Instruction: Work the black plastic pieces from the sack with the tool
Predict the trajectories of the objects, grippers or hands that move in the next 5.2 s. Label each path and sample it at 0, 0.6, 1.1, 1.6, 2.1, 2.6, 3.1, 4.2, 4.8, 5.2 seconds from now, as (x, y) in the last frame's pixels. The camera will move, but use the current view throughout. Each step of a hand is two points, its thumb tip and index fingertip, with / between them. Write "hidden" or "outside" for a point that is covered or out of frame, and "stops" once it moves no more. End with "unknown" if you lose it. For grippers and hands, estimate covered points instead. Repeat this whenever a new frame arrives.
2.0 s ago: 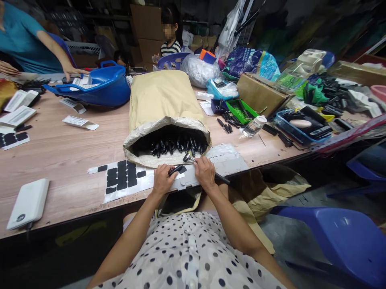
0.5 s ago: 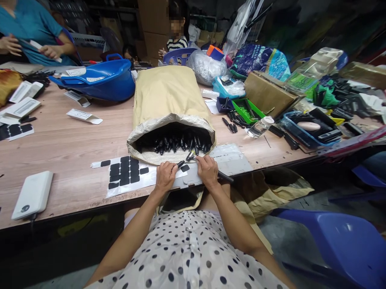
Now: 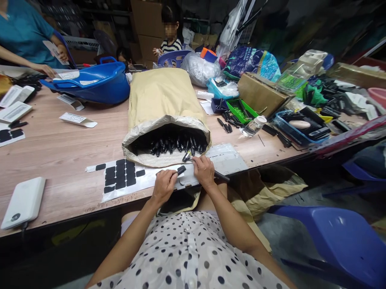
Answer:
small hammer with black handle: (204, 166) (204, 165) (204, 165) (204, 166) (204, 165) (205, 166) (202, 176) (204, 166) stops
black plastic piece: hidden hidden hidden hidden (168, 162) (176, 167) (175, 168) (177, 167) hidden hidden
left hand: (176, 174)/(179, 175) (175, 201)/(177, 197) (190, 201)/(191, 203) (148, 148)/(150, 151) (167, 164)/(167, 160) (175, 169)/(177, 167) (176, 169)/(177, 167) (173, 166)/(175, 171) (179, 204)/(181, 204) (180, 200)/(181, 199)

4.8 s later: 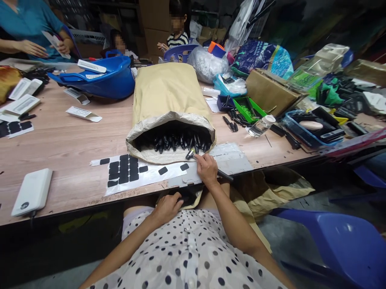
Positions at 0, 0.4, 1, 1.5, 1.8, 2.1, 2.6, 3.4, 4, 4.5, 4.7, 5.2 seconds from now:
small hammer with black handle: (207, 165) (206, 164) (206, 163) (207, 164) (206, 164) (206, 163) (203, 173) (203, 173) (205, 165) stops
black plastic piece: hidden hidden (162, 139) (174, 163) (174, 166) (175, 164) (176, 167) (177, 166) (178, 164) (192, 196) hidden hidden
left hand: (180, 201)/(182, 201) (181, 197)/(182, 197) (166, 138)/(161, 137) (172, 168)/(174, 164) (174, 171)/(173, 167) (174, 167)/(175, 163) (177, 168)/(178, 165) (177, 168)/(178, 166) (173, 163)/(177, 166) (188, 197)/(190, 198) unknown
right hand: (198, 160)/(193, 155) (198, 159)/(193, 155) (197, 159)/(193, 155) (197, 159)/(192, 155) (198, 159)/(193, 155) (197, 159)/(193, 155) (194, 165)/(187, 160) (192, 164)/(186, 159) (196, 160)/(192, 156) stops

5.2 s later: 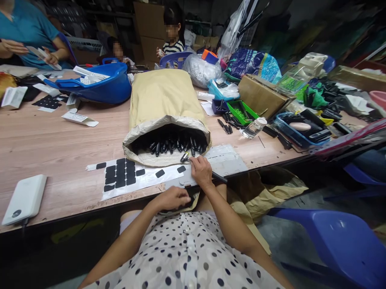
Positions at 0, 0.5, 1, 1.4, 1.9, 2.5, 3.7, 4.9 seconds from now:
small hammer with black handle: (201, 167) (201, 167) (201, 167) (201, 166) (201, 166) (202, 177) (204, 169) (203, 166)
black plastic piece: hidden (159, 147) (157, 150) (162, 158) (171, 169) (176, 170) stops
left hand: (189, 199)/(187, 203) (159, 150)/(157, 147) (160, 152)/(157, 151) (170, 160)/(169, 159) (174, 170)/(174, 168) (177, 171)/(179, 168) (174, 168)/(177, 169) (174, 167)/(175, 172)

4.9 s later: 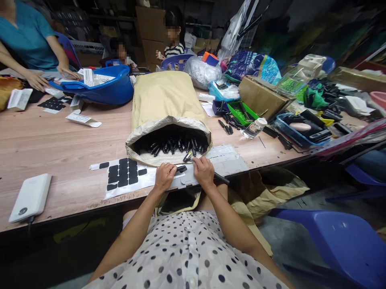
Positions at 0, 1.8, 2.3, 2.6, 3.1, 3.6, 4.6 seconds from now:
black plastic piece: hidden hidden (154, 150) (153, 153) (175, 171) stops

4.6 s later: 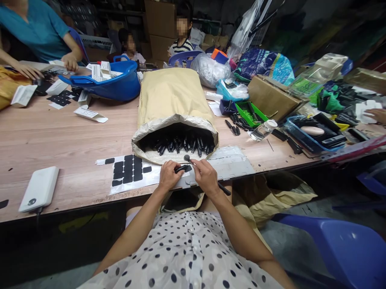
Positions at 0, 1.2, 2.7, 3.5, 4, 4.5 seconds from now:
small hammer with black handle: (206, 173) (206, 164) (208, 168) (203, 180) (210, 168) (210, 168)
right hand: (195, 165)/(189, 160) (196, 161)/(192, 157) (198, 160)/(192, 155) (190, 171)/(182, 167) (202, 162)/(197, 158) (201, 162)/(197, 158)

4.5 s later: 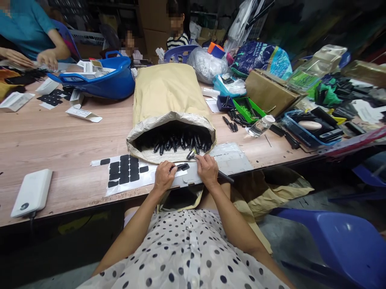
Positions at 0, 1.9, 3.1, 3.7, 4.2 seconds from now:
small hammer with black handle: (208, 165) (208, 166) (207, 168) (203, 175) (206, 168)
left hand: (175, 167)/(176, 170) (190, 198)/(185, 206) (177, 169)/(177, 166) stops
right hand: (198, 160)/(194, 156) (198, 160)/(194, 156) (199, 161)/(194, 154) (191, 167)/(185, 162) (197, 159)/(191, 155)

